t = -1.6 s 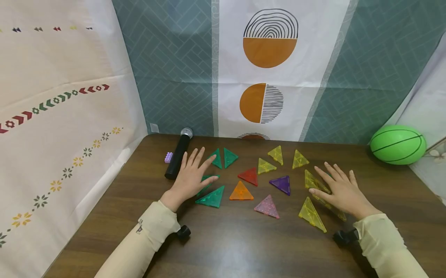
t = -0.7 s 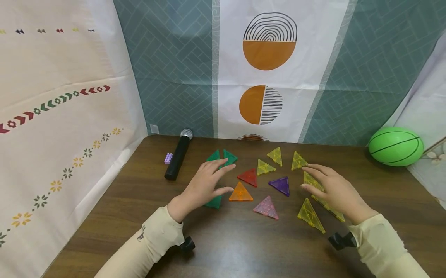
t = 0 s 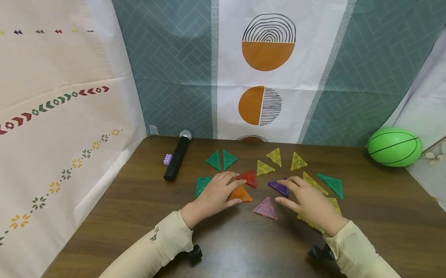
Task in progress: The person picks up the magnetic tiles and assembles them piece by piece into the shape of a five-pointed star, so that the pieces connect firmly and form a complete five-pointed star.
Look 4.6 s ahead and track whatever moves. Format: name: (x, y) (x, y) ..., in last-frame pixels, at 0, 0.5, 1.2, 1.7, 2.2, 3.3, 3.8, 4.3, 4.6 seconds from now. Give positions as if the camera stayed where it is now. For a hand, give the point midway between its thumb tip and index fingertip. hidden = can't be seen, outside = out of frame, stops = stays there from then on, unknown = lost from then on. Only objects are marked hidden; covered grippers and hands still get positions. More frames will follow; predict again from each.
orange triangle tile: (241, 195) (242, 196) (244, 194) (244, 197) (248, 203) stops
left hand: (242, 192) (244, 195) (240, 198) (241, 201) (244, 205) (247, 208) stops
right hand: (276, 191) (263, 202) (261, 209) (262, 206) (260, 205) (277, 191) stops

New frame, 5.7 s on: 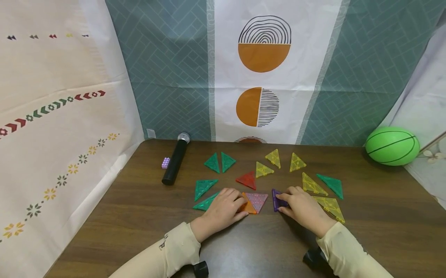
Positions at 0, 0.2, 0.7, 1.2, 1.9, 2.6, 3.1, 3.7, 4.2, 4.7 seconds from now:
orange triangle tile: (249, 206) (250, 208) (252, 209) (251, 211) (251, 203) (255, 199) (255, 200) (251, 201) stops
pink triangle tile: (257, 201) (257, 201) (258, 201) (261, 205) stops
left hand: (245, 208) (248, 208) (250, 208) (251, 211) (253, 216) (254, 214) (253, 210) (248, 189) (248, 193) (249, 198)
right hand: (276, 204) (276, 204) (275, 204) (275, 201) (273, 200) (267, 202) (265, 208) stops

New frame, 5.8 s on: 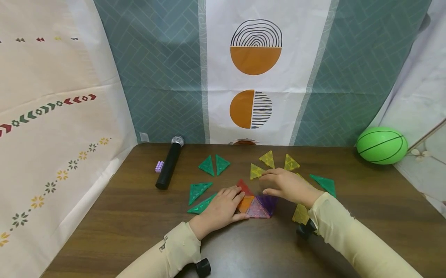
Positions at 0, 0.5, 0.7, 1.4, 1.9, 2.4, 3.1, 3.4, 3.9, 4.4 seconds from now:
small yellow triangle tile: (256, 171) (256, 172) (256, 172) (257, 173) (258, 177) (260, 183) (262, 191) (263, 190) stops
right hand: (260, 186) (252, 172) (251, 172) (252, 175) (255, 180) (257, 186) (258, 191) (261, 188) (268, 180) (286, 185)

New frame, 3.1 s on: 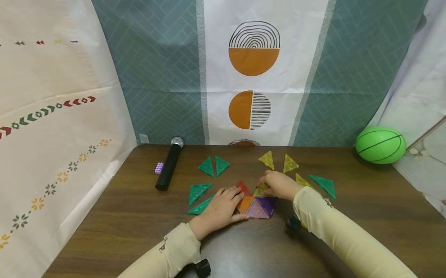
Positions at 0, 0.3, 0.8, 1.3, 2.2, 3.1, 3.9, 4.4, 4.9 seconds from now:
large yellow triangle tile: (321, 206) (321, 206) (321, 206) (321, 206) (321, 206) (324, 210) (320, 215) (309, 217) (307, 218)
left hand: (244, 206) (245, 205) (250, 197) (268, 197) (294, 215) (300, 221) (295, 223) stops
right hand: (258, 191) (260, 188) (267, 180) (285, 185) (316, 204) (318, 210) (314, 216) (305, 219) (304, 218)

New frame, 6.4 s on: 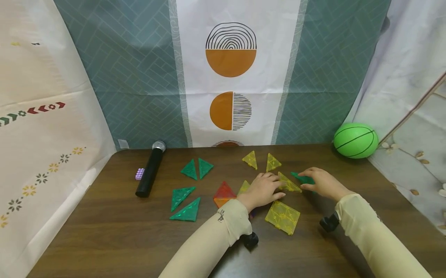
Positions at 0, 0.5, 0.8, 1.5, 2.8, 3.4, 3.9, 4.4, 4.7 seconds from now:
large yellow triangle tile: (288, 185) (287, 185) (284, 186) (278, 188) stops
large green triangle tile: (304, 179) (303, 181) (303, 182) (286, 183) stops
left hand: (284, 191) (282, 193) (279, 194) (275, 197) (265, 179) (256, 168) (256, 171) (254, 173) (253, 175)
right hand: (298, 182) (298, 182) (297, 183) (284, 184) (274, 171) (272, 165) (270, 166) (265, 169) (264, 169)

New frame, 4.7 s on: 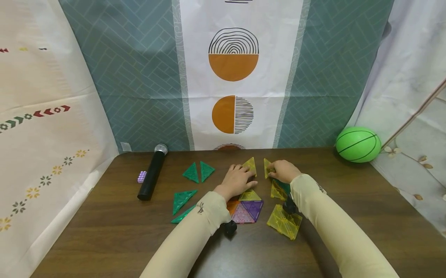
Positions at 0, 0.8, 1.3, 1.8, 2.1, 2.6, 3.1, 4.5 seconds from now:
small yellow triangle tile: (251, 165) (251, 172) (253, 176) stops
small yellow triangle tile: (268, 168) (263, 173) (260, 174) stops
left hand: (255, 178) (256, 187) (257, 190) (253, 181) (246, 174) (218, 171) (200, 176) (195, 175)
right hand: (266, 172) (262, 178) (260, 181) (257, 173) (251, 169) (235, 169) (220, 170) (205, 179)

